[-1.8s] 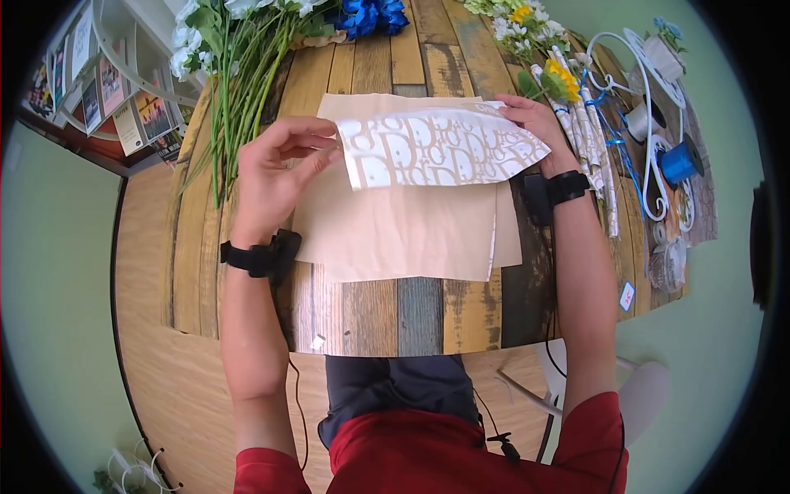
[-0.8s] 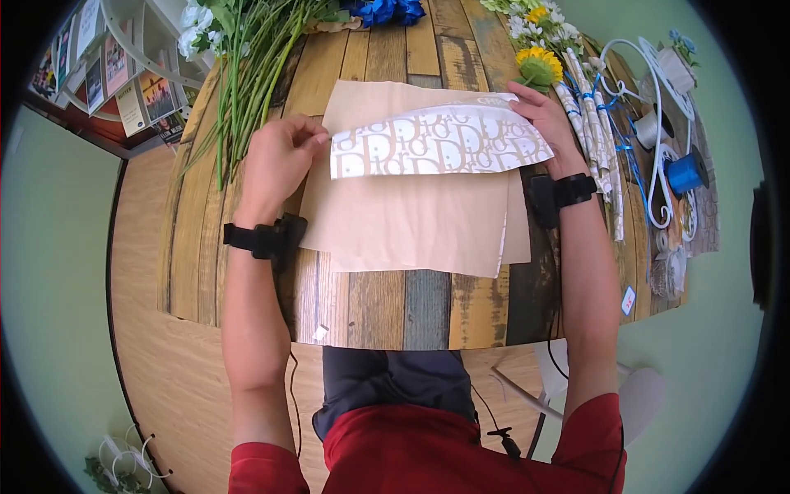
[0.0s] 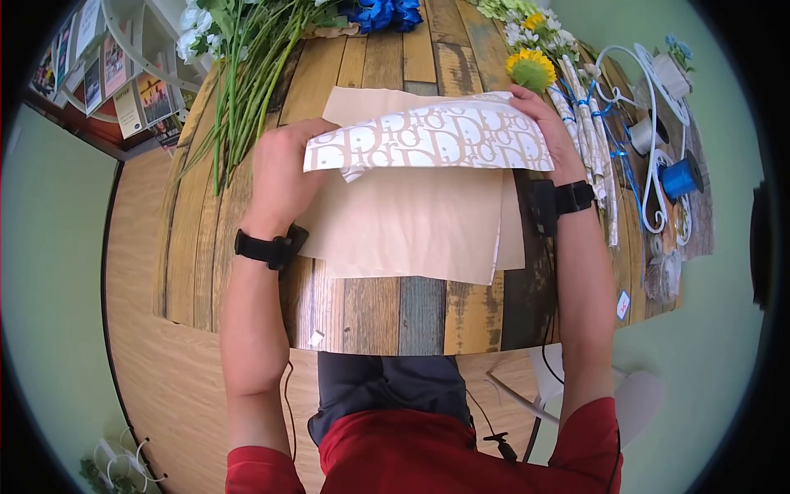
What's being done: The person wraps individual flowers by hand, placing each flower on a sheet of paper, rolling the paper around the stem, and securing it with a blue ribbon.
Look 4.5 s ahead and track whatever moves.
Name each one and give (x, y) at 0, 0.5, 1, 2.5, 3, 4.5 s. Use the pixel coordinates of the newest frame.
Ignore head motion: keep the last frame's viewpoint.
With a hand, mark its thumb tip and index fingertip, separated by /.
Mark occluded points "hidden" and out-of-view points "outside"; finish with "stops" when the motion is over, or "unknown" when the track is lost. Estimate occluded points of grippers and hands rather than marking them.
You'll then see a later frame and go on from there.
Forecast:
patterned wrapping paper sheet: (428, 133) (403, 88) (437, 59) (408, 78) (401, 79) (391, 73)
yellow sunflower with stem: (530, 70) (519, 69) (553, 72) (541, 32) (546, 73) (542, 59)
left hand: (333, 150)/(335, 131) (344, 134)/(342, 144) (352, 138)/(357, 147) (389, 159)/(391, 140) (341, 114)/(343, 148) (318, 112)/(291, 82)
right hand: (511, 99)/(498, 89) (453, 88)/(430, 86) (478, 61)/(470, 49) (480, 59)/(466, 45) (492, 59)/(472, 44) (499, 67)/(480, 52)

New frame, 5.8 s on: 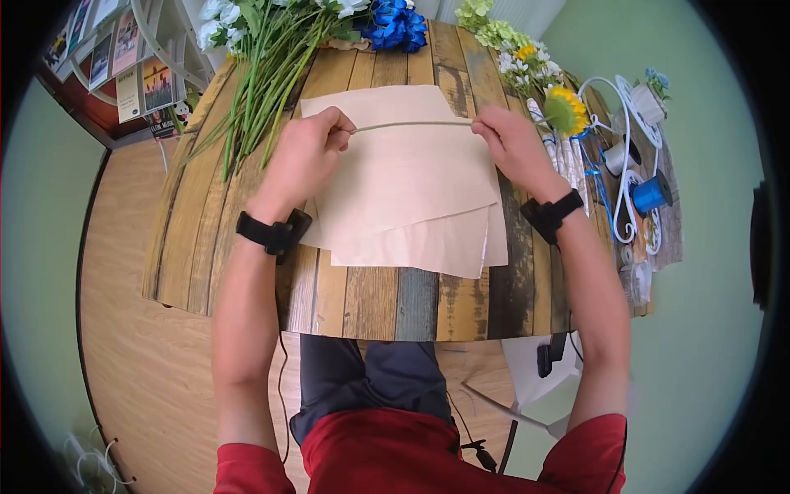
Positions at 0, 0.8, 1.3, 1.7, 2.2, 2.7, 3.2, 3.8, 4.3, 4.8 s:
yellow sunflower with stem: (563, 111) (536, 147) (537, 150) (537, 149) (536, 150) (538, 153) (561, 177) (569, 212) (567, 215) (563, 193)
left hand: (338, 140)/(345, 134) (345, 228)/(349, 222) (344, 230)/(355, 222) (343, 233)/(359, 225) (343, 231)/(358, 224) (351, 247)/(355, 230) (352, 240)/(358, 227) (324, 232)/(340, 215) (318, 232)/(339, 216) (344, 243)/(353, 222)
right hand: (479, 127)/(481, 128) (462, 216)/(454, 204) (467, 223)/(449, 199) (472, 216)/(449, 195) (477, 209)/(458, 193) (478, 210)/(458, 192) (480, 212)/(465, 198) (480, 210)/(475, 201) (462, 210)/(450, 201) (457, 218)/(447, 206)

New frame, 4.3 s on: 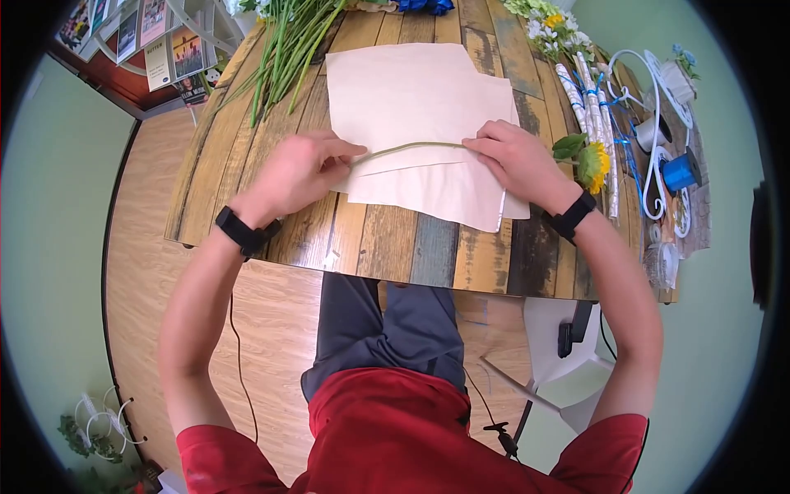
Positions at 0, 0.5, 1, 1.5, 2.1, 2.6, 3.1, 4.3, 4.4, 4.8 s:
yellow sunflower with stem: (590, 164) (585, 141) (592, 165) (595, 154) (598, 134) (566, 105) (572, 120) (571, 112) (568, 112) (564, 96)
left hand: (338, 168)/(360, 153) (364, 179)/(373, 159) (354, 158)/(363, 147) (359, 149)/(365, 139) (349, 140)/(359, 127) (360, 153)/(359, 131) (365, 168)/(360, 134) (362, 133)/(369, 122) (365, 134)/(369, 124) (368, 130)/(365, 122)
right hand: (484, 155)/(473, 146) (480, 164)/(470, 152) (499, 164)/(487, 141) (527, 142)/(519, 133) (526, 121)/(520, 117) (494, 152)/(485, 126) (490, 139)/(489, 133) (479, 99)/(473, 93) (480, 103)/(473, 97) (477, 130)/(474, 122)

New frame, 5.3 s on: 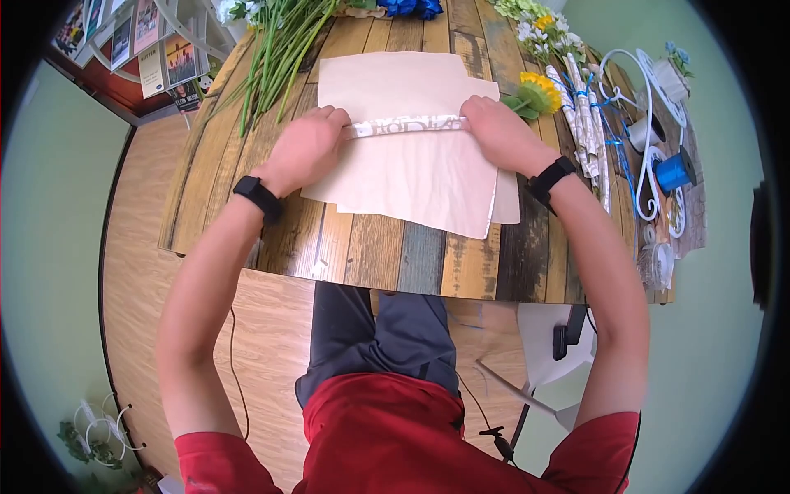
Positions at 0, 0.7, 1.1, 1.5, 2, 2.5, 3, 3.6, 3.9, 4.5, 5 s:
patterned wrapping paper sheet: (402, 120) (404, 115) (416, 112) (422, 118) (417, 119) (418, 128) (416, 135) (414, 135) (416, 133) (427, 133) (428, 121)
yellow sunflower with stem: (536, 95) (536, 93) (546, 108) (556, 123) (568, 143) (587, 163) (589, 173) (584, 172) (582, 169) (575, 156) (579, 151)
beige wrapping paper sheet: (410, 170) (410, 170) (407, 167) (398, 181) stops
left hand: (348, 132)/(342, 126) (345, 110)/(334, 111) (363, 123)/(362, 116) (363, 112)/(358, 110) (365, 115)/(356, 113) (359, 129)/(356, 125) (351, 117)/(356, 115) (332, 126)/(334, 127) (333, 119)/(348, 97) (390, 126)/(390, 120) (394, 128)/(398, 113)
right hand: (467, 125)/(470, 121) (468, 109)/(472, 113) (471, 106)/(487, 111) (470, 118)/(489, 134) (454, 143)/(465, 122) (462, 148)/(479, 142) (464, 150)/(481, 157) (463, 147)/(486, 154) (464, 141)/(485, 141) (462, 155)/(477, 142) (467, 124)/(484, 133)

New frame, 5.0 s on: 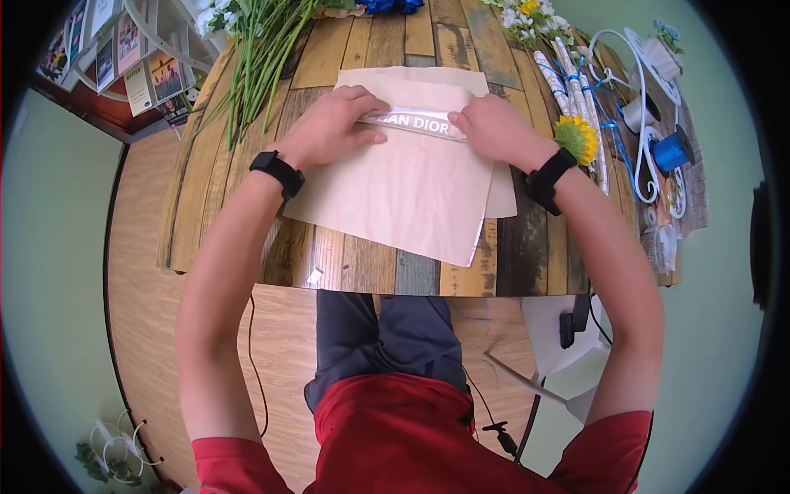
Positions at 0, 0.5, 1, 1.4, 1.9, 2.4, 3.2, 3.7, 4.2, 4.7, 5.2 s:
patterned wrapping paper sheet: (415, 119) (418, 117) (417, 121) (411, 107) (426, 99) (418, 111) (411, 107) (408, 95) (399, 116) (412, 108) (423, 74)
yellow sunflower with stem: (573, 138) (563, 131) (562, 129) (560, 123) (585, 122) (587, 150) (555, 202) (577, 201) (604, 160) (565, 72) outside
left hand: (380, 129)/(383, 113) (365, 101)/(361, 103) (376, 113)/(375, 109) (381, 96)/(374, 88) (381, 101)/(384, 84) (375, 116)/(378, 113) (364, 115)/(367, 106) (350, 86)/(355, 86) (350, 133)/(360, 134) (368, 123)/(373, 115) (437, 112)/(439, 111)
right hand: (456, 119)/(474, 126) (453, 115)/(467, 113) (458, 117)/(471, 124) (441, 122)/(449, 116) (446, 102)/(457, 107) (449, 143)/(456, 123) (452, 141)/(467, 131) (454, 127)/(482, 131) (439, 127)/(447, 118) (468, 119)/(468, 115) (459, 59)/(452, 65)

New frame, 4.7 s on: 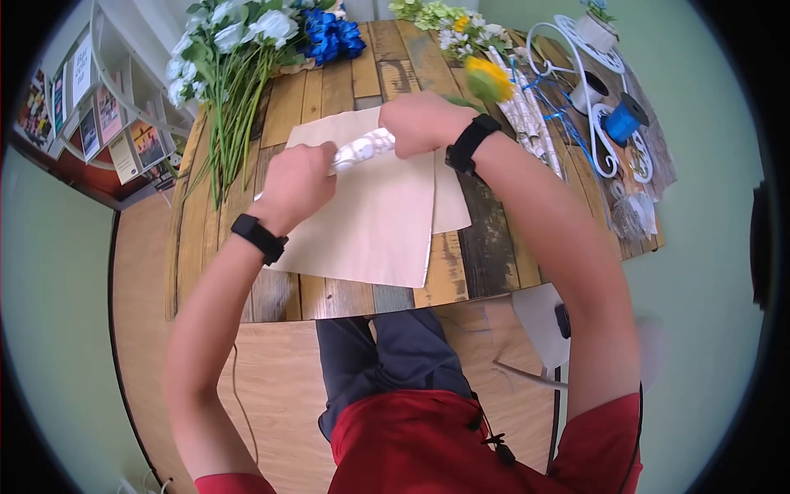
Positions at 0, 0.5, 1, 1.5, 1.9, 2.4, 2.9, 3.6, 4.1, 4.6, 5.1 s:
patterned wrapping paper sheet: (360, 149) (363, 118) (403, 124) (412, 123) (397, 103) (387, 87) (406, 122) (393, 133) (369, 138) stops
yellow sunflower with stem: (488, 82) (410, 24) (464, 39) (469, 55) (444, 50) (430, 50) (438, 34) (416, 34) (319, 48) (283, 50) (287, 48)
blue ribbon piece: hidden hidden hidden hidden (588, 132) (577, 104) (343, 47) (366, 120) (368, 113) (377, 146) (376, 144)
left hand: (326, 170)/(329, 162) (380, 149)/(383, 147) (413, 161)/(415, 162) (411, 156)/(397, 160) (576, 141)/(565, 134) (581, 88)/(573, 91) (340, 48)/(335, 58) (357, 125)/(358, 126) (396, 80)/(399, 75) (403, 41)/(400, 37) (328, 112)/(339, 115)
right hand: (411, 148)/(411, 144) (389, 99)/(387, 104) (388, 79)/(385, 91) (392, 109)/(392, 110) (379, 119)/(379, 126) (379, 117)/(368, 111) (396, 109)/(383, 111) (384, 113)/(364, 110) (365, 144)/(365, 142) (362, 136)/(358, 133) (356, 135)/(340, 134)

